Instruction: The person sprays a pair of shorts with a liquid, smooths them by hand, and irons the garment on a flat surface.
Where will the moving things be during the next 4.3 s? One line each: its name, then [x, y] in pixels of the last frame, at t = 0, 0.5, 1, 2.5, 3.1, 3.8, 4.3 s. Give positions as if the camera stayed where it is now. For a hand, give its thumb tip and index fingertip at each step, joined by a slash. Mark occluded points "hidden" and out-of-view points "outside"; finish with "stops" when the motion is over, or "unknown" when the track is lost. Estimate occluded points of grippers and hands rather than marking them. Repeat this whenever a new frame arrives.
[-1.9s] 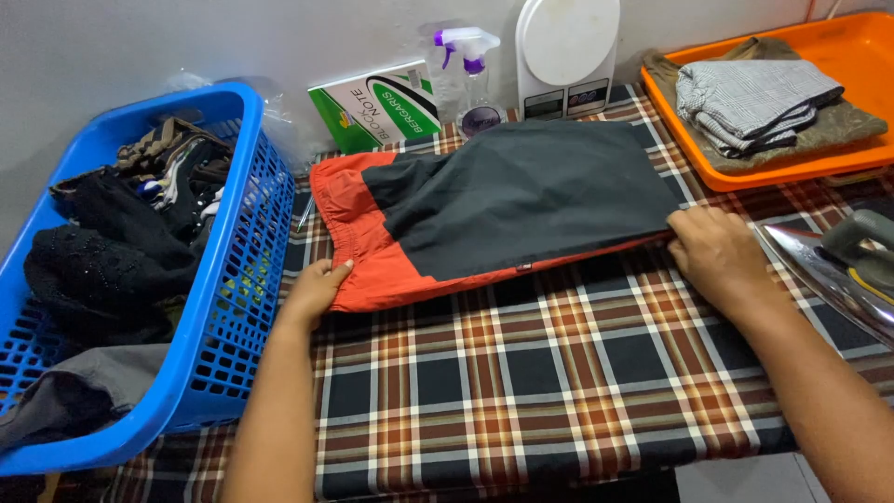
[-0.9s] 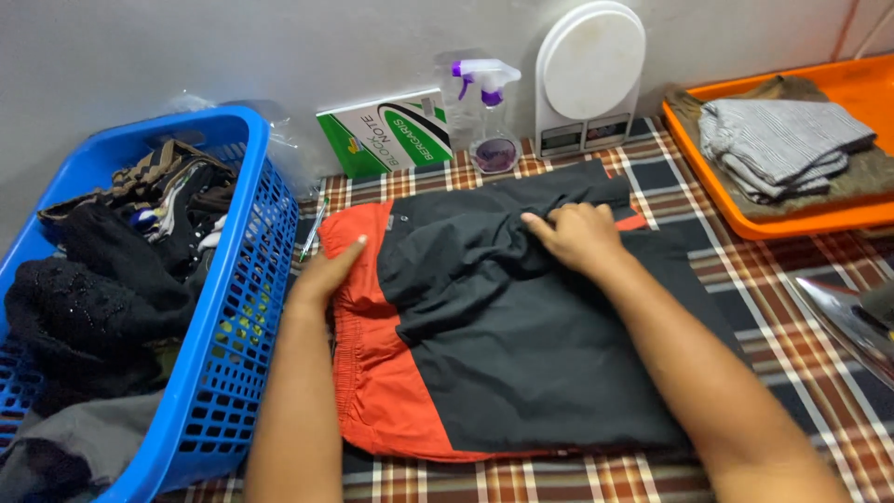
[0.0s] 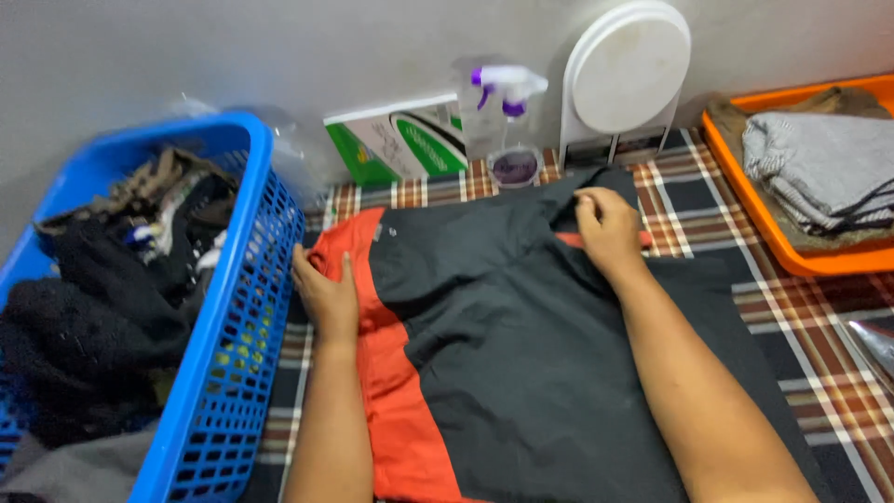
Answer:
dark grey and orange shorts: [524, 342] [506, 333] [506, 320] stops
left hand: [346, 258]/[300, 244] [404, 231]/[386, 211] [423, 225]/[391, 179] [330, 394]/[319, 404] [338, 408]/[343, 406] [339, 380]/[326, 382] [356, 331]/[327, 323]
right hand: [585, 199]/[575, 193] [592, 211]/[596, 203] [583, 194]/[601, 145] [685, 491]/[684, 417] [700, 441]/[699, 403] [656, 239]/[669, 242] [657, 235]/[671, 238]

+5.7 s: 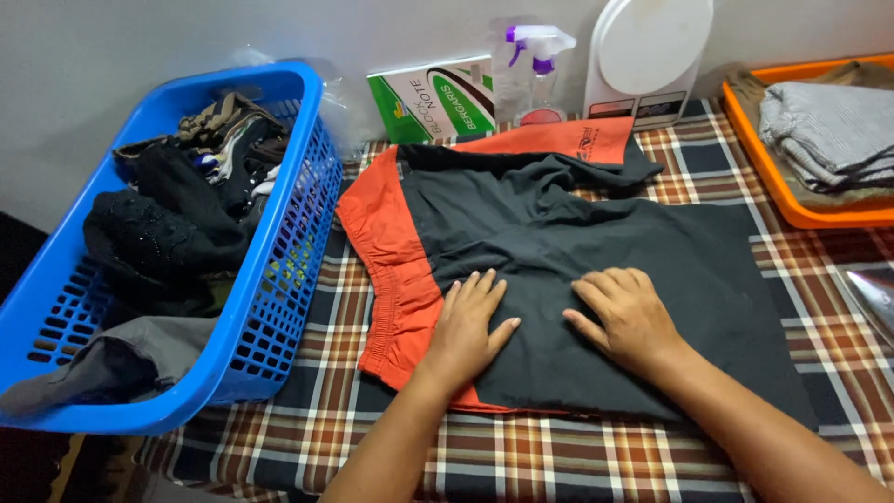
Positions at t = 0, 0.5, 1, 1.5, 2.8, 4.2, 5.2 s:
dark grey and orange shorts: [545, 272] [556, 273] [538, 269] [541, 283] [548, 300] [538, 287] [532, 276]
left hand: [518, 323]/[503, 283] [562, 290]/[535, 238] [633, 343]/[625, 294] [469, 318]/[450, 279] [498, 330]/[465, 280] [477, 309]/[443, 274] [501, 310]/[470, 271]
right hand: [565, 315]/[572, 289] [572, 301]/[574, 258] [706, 351]/[699, 316] [660, 316]/[670, 270] [652, 290]/[658, 249] [549, 214]/[571, 196] [581, 279]/[591, 231]

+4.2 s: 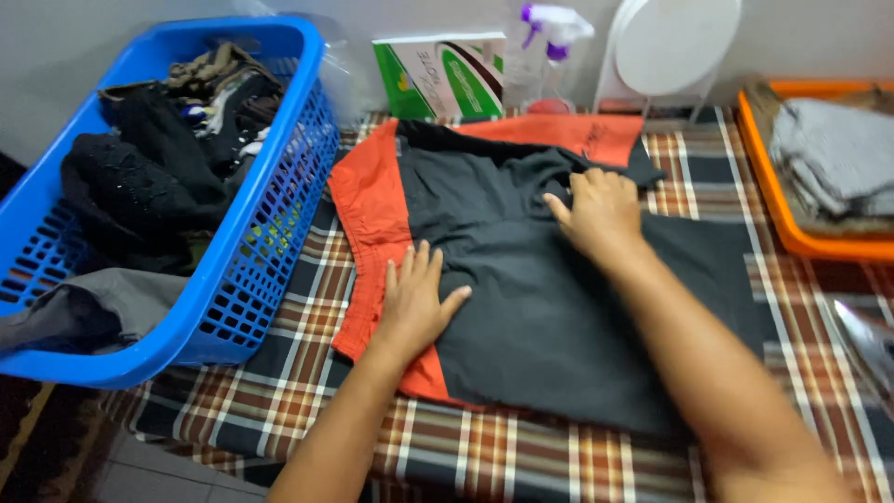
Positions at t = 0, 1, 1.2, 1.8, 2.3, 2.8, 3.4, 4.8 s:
dark grey and orange shorts: [531, 272] [526, 262] [529, 276] [551, 269] [555, 266] [548, 261] [542, 255] [544, 248]
left hand: [468, 288]/[438, 251] [492, 292]/[465, 250] [469, 313]/[433, 263] [492, 412]/[480, 341] [447, 367]/[433, 364] [635, 243]/[638, 204] [629, 240]/[612, 204] [453, 203]/[448, 200]
right hand: [550, 201]/[574, 185] [575, 269]/[590, 223] [629, 267]/[648, 228] [658, 368]/[663, 313] [718, 359]/[725, 327] [635, 247]/[631, 220] [704, 213]/[714, 209] [629, 222]/[644, 196]

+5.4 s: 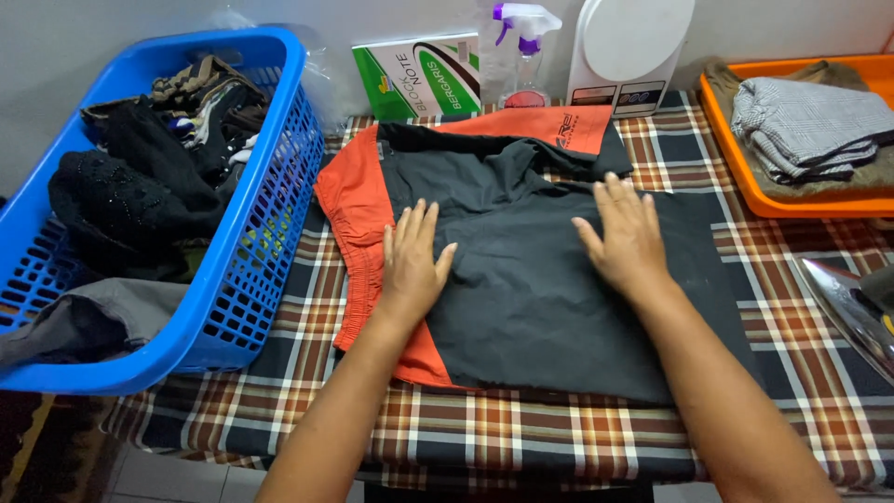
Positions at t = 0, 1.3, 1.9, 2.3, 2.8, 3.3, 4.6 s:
dark grey and orange shorts: [514, 251] [522, 270] [506, 259] [496, 256] [495, 251] [499, 259] [519, 289]
left hand: [453, 248]/[434, 207] [453, 404]/[441, 390] [457, 283]/[424, 249] [449, 300]/[425, 259] [411, 285]/[402, 287] [439, 292]/[411, 254] [418, 452]/[393, 424]
right hand: [578, 222]/[598, 187] [675, 398]/[681, 374] [662, 253]/[678, 245] [559, 238]/[568, 207] [605, 223]/[628, 196] [505, 252]/[516, 215] [525, 59]/[532, 44]

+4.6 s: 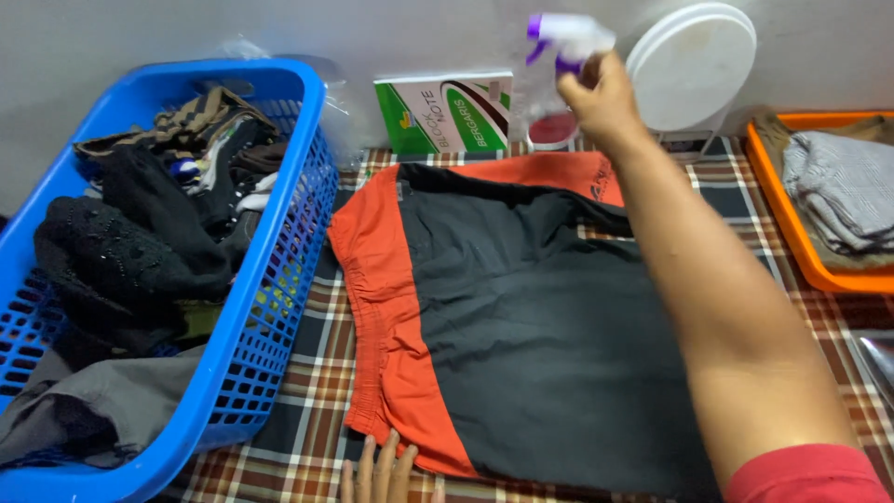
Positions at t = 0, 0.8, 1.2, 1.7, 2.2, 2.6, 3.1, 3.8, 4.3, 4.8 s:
clear spray bottle with purple and white trigger: [562, 87] outside outside outside [762, 502] [589, 438] [641, 387] [684, 502] [803, 483] [621, 113]
left hand: [441, 476]/[414, 445] [416, 442]/[399, 411] [417, 446]/[399, 413] [420, 442]/[392, 405] [428, 437]/[390, 393] [427, 439]/[389, 394] [428, 442]/[384, 397] [425, 441]/[380, 399] [422, 448]/[379, 404] [425, 459]/[386, 416]
right hand: [564, 77]/[572, 62] [878, 292]/[856, 292] [860, 337]/[846, 322] [881, 431]/[856, 403] [670, 438]/[642, 402] [506, 415]/[493, 399] [566, 361]/[557, 347] outside [712, 411]/[713, 400] [632, 93]/[650, 76]

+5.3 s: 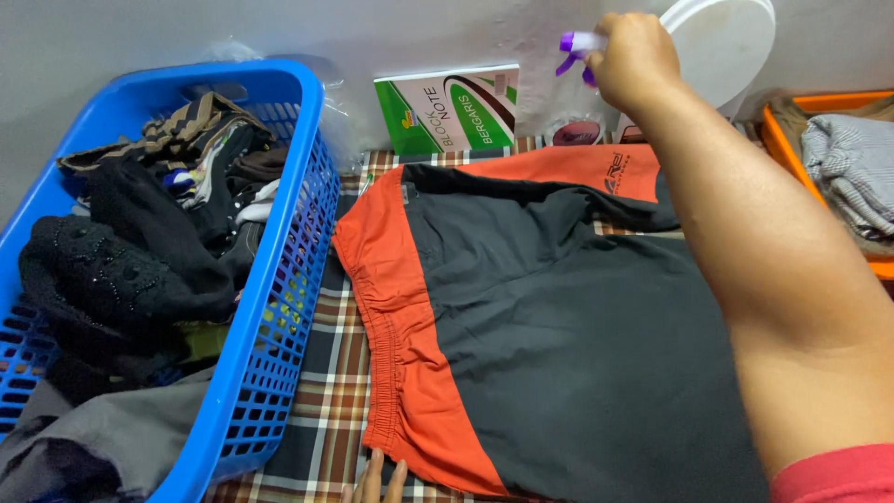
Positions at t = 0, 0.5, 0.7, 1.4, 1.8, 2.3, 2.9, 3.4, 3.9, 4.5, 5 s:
dark grey and orange shorts: [552, 324] [552, 324] [552, 324] [560, 311] [541, 286] [544, 295] [543, 288] [549, 291] [554, 296] [547, 292] [547, 297]
clear spray bottle with purple and white trigger: [581, 95] [582, 77] stops
left hand: [428, 490]/[400, 460] [423, 478]/[393, 445] [461, 477]/[438, 433] [479, 463]/[442, 453] [573, 341]/[561, 313] [599, 243]/[590, 223] [616, 259]/[588, 217] [603, 285]/[581, 238] [489, 334]/[436, 296] [404, 276]/[362, 257] [395, 260]/[379, 262]
right hand: [587, 54]/[599, 45] [623, 195]/[621, 170] [720, 267]/[720, 250] [698, 274]/[711, 246] [654, 248]/[666, 227] [659, 249]/[670, 219] [671, 241]/[687, 210] [650, 260]/[661, 221] [668, 261]/[689, 227] [512, 314]/[508, 270] [429, 350]/[426, 293]

